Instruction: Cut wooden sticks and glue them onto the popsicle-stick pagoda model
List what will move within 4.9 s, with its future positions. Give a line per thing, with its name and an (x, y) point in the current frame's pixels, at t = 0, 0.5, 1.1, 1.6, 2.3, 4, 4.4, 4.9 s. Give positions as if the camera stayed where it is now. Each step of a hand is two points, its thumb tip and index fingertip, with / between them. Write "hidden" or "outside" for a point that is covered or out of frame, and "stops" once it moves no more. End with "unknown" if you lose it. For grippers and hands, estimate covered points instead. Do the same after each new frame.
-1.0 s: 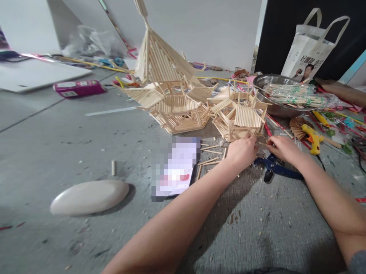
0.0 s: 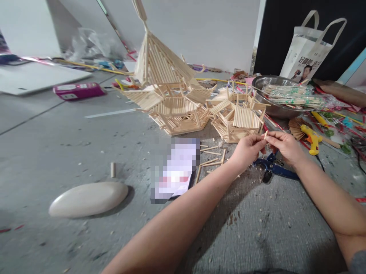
long wooden stick: hidden (237, 181) (237, 181) (237, 181) (237, 181) (237, 181) (237, 181) (208, 205)
short wooden stick: (266, 135) (266, 135) (261, 131) (267, 141) hidden hidden hidden (265, 157)
left hand: (267, 141)/(268, 146) (267, 140)/(266, 147) (263, 135)/(261, 144) (265, 147)/(263, 155) (262, 153)/(255, 157) (232, 164)/(242, 162) (229, 176)/(227, 177) (229, 178)/(232, 179)
right hand: (265, 137)/(261, 139) (265, 135)/(261, 136) (262, 134)/(259, 138) (269, 135)/(267, 136) (308, 119)/(311, 134) unknown

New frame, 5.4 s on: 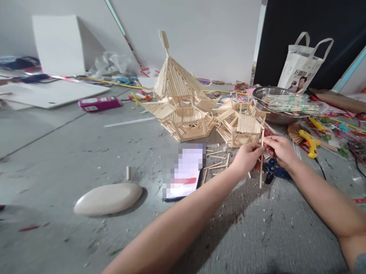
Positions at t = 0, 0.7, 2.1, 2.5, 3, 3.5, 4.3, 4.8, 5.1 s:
blue pipe cutter: (274, 169) (274, 169) (274, 169) (274, 169) (274, 169) (274, 169) (279, 158) (282, 146) (280, 147)
long wooden stick: (262, 158) (259, 154) (258, 154) (254, 158) (259, 145) (263, 143) (240, 145) (248, 152) (247, 152)
left hand: (265, 148)/(265, 155) (263, 144)/(265, 152) (263, 145)/(263, 152) (259, 144)/(261, 154) (263, 145)/(259, 156) (266, 143)/(266, 156) (244, 146)/(244, 158) (251, 152)/(251, 166) (250, 154)/(250, 169)
right hand: (261, 139)/(259, 143) (260, 136)/(260, 141) (260, 136)/(256, 139) (260, 145)/(253, 145) (261, 146)/(253, 146) (275, 156)/(272, 151) (289, 166)/(289, 166) (291, 165)/(285, 165) (282, 174)/(273, 159)

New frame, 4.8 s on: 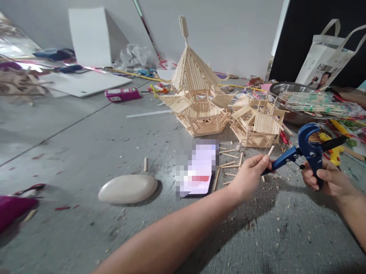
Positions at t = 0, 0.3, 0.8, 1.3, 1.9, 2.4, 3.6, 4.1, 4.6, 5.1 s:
blue pipe cutter: (308, 152) (307, 152) (324, 161) (292, 162) (284, 169) (284, 169) (285, 174) (286, 174) (288, 175) (289, 171)
long wooden stick: (268, 155) (267, 155) (267, 153) (271, 155) (274, 159) (275, 160) (268, 167) (267, 167) (270, 162) (277, 159)
left hand: (270, 155)/(269, 170) (269, 157)/(268, 173) (270, 156)/(269, 173) (272, 158)/(269, 173) (274, 163)/(270, 177) (272, 165)/(272, 178) (270, 172)/(268, 181) (269, 170)/(269, 177) (270, 165)/(270, 175) (277, 163)/(277, 173)
right hand: (315, 174)/(306, 172) (306, 184)/(294, 165) (306, 188)/(295, 168) (293, 177)/(289, 155) (289, 185)/(281, 163) (289, 186)/(280, 168) (291, 186)/(294, 189) (290, 187)/(294, 189) (292, 191)/(293, 189) (294, 187)/(286, 177)

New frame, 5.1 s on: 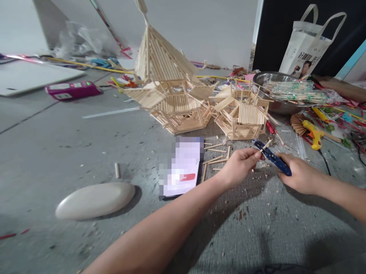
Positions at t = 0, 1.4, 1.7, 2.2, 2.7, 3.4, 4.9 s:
long wooden stick: (262, 149) (253, 154) (252, 156) (251, 154) hidden hidden hidden
small cut wooden stick piece: hidden hidden hidden (241, 192) hidden hidden (256, 138)
left hand: (263, 153)/(264, 162) (253, 157)/(251, 164) (247, 157)/(245, 162) (244, 157)/(243, 158) (248, 155)/(248, 156) (249, 151)/(252, 155) (259, 140)/(257, 147)
right hand: (281, 174)/(273, 166) (278, 164)/(278, 156) (270, 165)/(274, 145) (250, 190)/(253, 183) (244, 194)/(241, 197) (258, 217)/(251, 223) (275, 165)/(280, 164)

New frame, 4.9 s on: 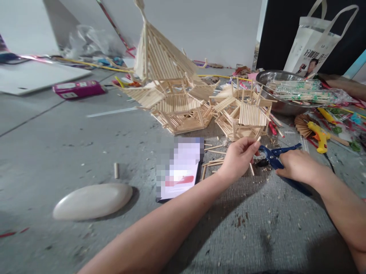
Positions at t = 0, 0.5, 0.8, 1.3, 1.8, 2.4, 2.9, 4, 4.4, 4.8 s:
blue pipe cutter: (276, 158) (274, 151) (296, 148) (270, 148) (273, 154) (270, 143) (265, 146) stops
small cut wooden stick piece: (258, 141) (251, 137) (246, 134) (251, 141) (252, 140) (256, 137) (253, 140) stops
left hand: (260, 143)/(259, 150) (252, 139)/(253, 147) (246, 137)/(252, 140) (254, 141)/(254, 152) (257, 141)/(255, 151) (256, 140)/(256, 152) (260, 143)/(256, 157) stops
right hand: (277, 168)/(283, 167) (281, 159)/(279, 153) (304, 160)/(300, 149) (272, 164)/(267, 158) (267, 177)/(257, 165) (266, 156)/(264, 136) (268, 160)/(262, 143) (267, 161)/(263, 150) (267, 161)/(266, 155) (266, 160)/(268, 156)

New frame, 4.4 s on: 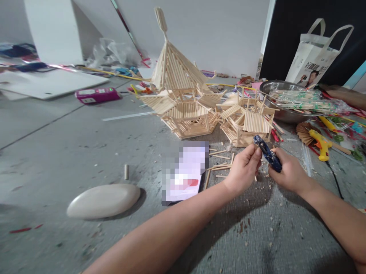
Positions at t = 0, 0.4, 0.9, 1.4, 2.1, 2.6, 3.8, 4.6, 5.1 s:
blue pipe cutter: (268, 154) (268, 153) (269, 153) (268, 151) (269, 152) (279, 160) (270, 153) (269, 152) (274, 147)
small cut wooden stick piece: (258, 148) (258, 147) (260, 147) (259, 146) (260, 146) (265, 145) (262, 146) (262, 148) (262, 143)
right hand: (270, 167)/(269, 161) (269, 166)/(270, 162) (270, 164)/(272, 163) (270, 165)/(266, 151) (267, 164)/(270, 166) (278, 178)/(268, 167) (272, 168)/(268, 155) (269, 164)/(271, 164) (273, 162)/(269, 146)

